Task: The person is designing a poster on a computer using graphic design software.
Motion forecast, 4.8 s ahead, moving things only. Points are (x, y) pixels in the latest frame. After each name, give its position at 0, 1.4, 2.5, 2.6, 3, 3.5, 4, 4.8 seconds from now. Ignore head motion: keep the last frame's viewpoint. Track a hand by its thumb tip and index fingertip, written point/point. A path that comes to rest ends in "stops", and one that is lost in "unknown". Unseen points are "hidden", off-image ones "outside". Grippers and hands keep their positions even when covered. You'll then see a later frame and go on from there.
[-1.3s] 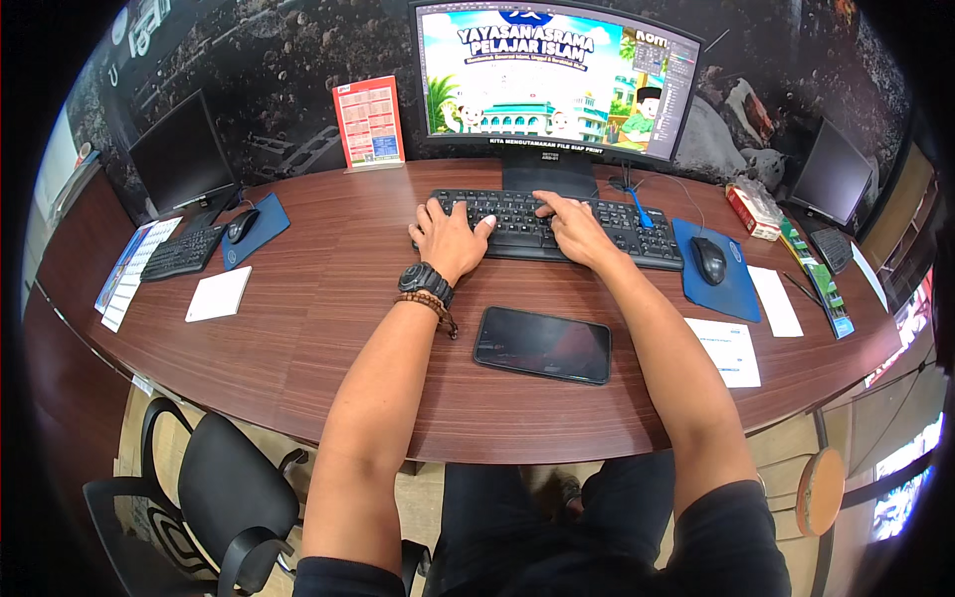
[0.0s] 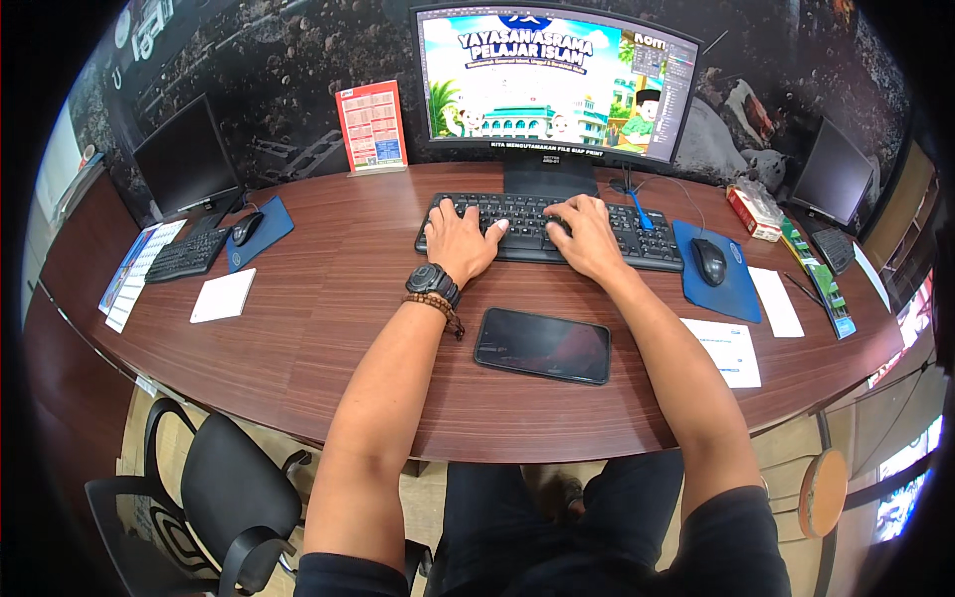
left hand: (504, 224)/(471, 215) (497, 216)/(490, 211) (497, 233)/(471, 217) (498, 238)/(479, 220) (498, 237)/(476, 218) (493, 246)/(440, 210) stops
right hand: (554, 228)/(550, 214) (529, 234)/(520, 231) (603, 221)/(602, 219) (637, 222)/(635, 219) (692, 255)/(697, 240) stops

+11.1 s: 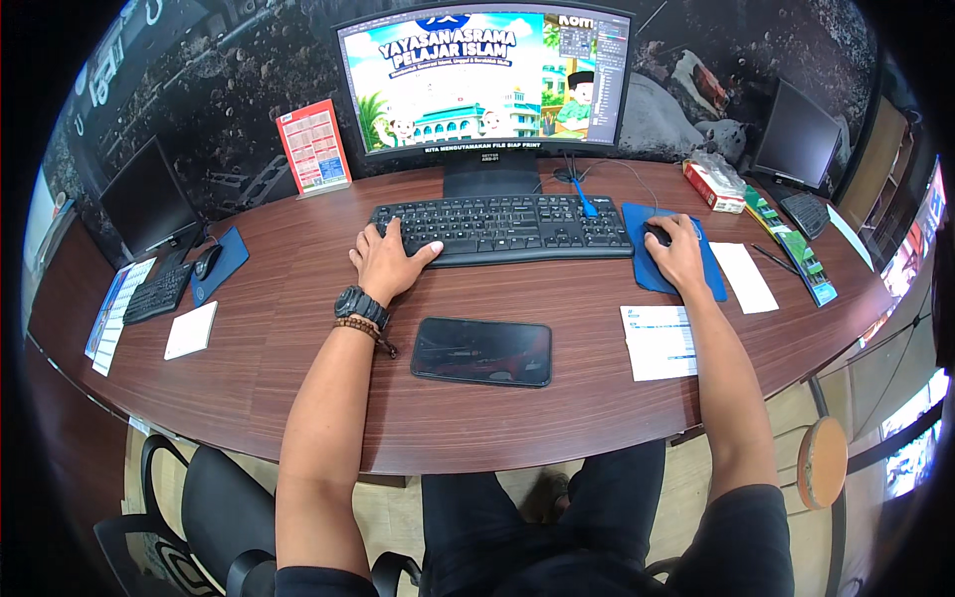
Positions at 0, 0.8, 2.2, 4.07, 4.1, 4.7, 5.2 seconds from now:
left hand: (438, 248)/(393, 222) (438, 248)/(392, 223) (441, 246)/(420, 234) (424, 241)/(383, 248) (424, 241)/(383, 248) (433, 243)/(411, 236) (418, 243)/(400, 221)

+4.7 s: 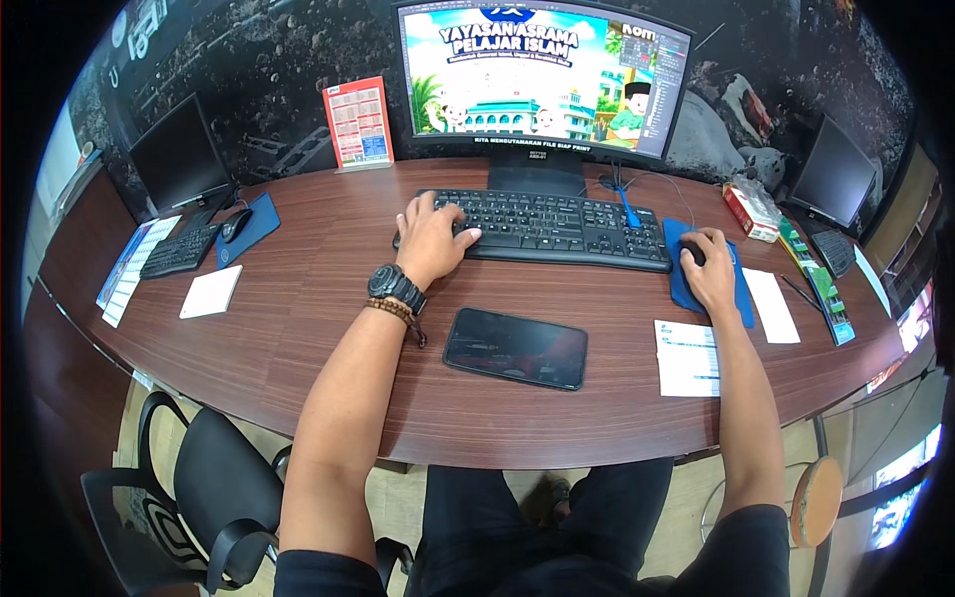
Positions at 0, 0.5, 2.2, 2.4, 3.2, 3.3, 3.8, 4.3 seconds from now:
left hand: (477, 233)/(455, 223) (461, 231)/(445, 207) (479, 229)/(444, 201) (479, 229)/(445, 201) (493, 229)/(458, 201) (501, 230)/(466, 207) (460, 219)/(416, 214) (464, 222)/(423, 232)

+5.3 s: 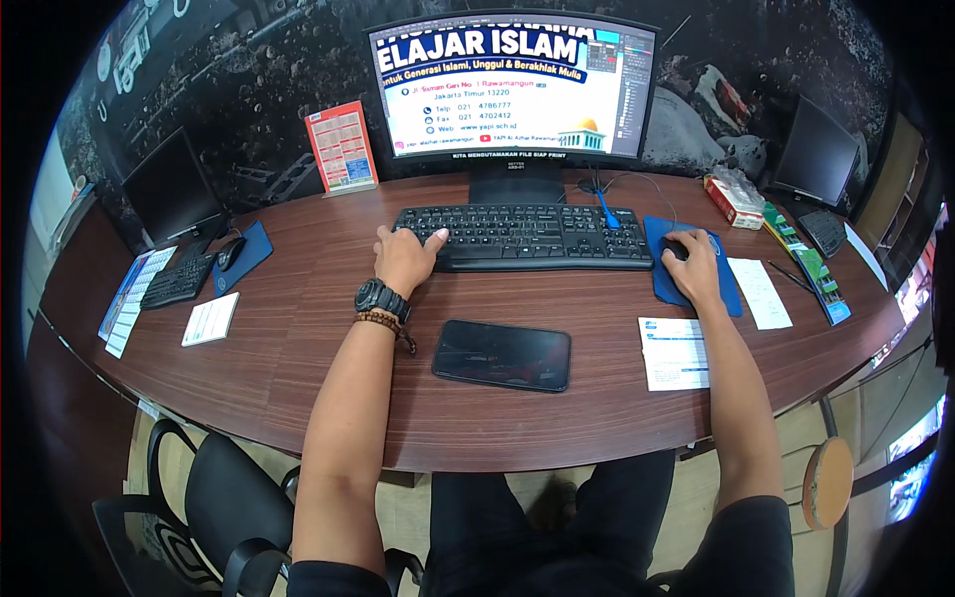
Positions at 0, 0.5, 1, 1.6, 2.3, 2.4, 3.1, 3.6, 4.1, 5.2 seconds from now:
left hand: (446, 234)/(407, 249) (446, 236)/(409, 248) (449, 241)/(417, 236) (449, 246)/(415, 244) (448, 246)/(412, 233) (450, 246)/(412, 233) (458, 235)/(434, 219) (447, 242)/(428, 223) (469, 246)/(431, 224) unknown
right hand: (670, 253)/(672, 237) (664, 252)/(672, 231) (667, 247)/(675, 230) (670, 251)/(672, 236) (668, 253)/(670, 237) (668, 252)/(670, 237) (667, 252)/(670, 235) (667, 250)/(670, 236) (662, 234)/(662, 217) (545, 232)/(540, 228)

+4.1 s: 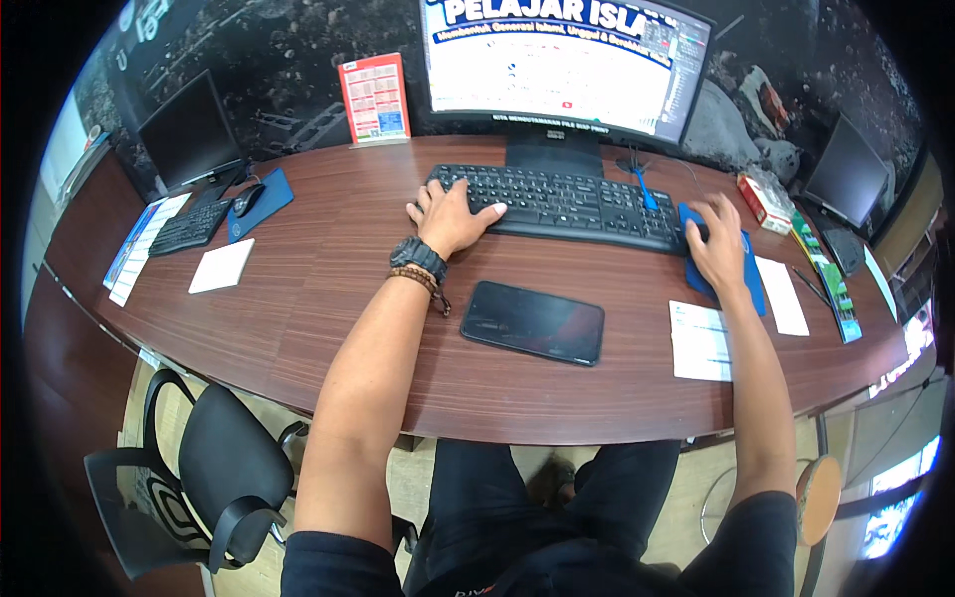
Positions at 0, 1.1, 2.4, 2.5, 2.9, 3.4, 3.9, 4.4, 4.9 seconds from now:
right hand: (694, 222)/(695, 204) (578, 203)/(572, 199) (699, 232)/(700, 220) (699, 237)/(701, 223) stops

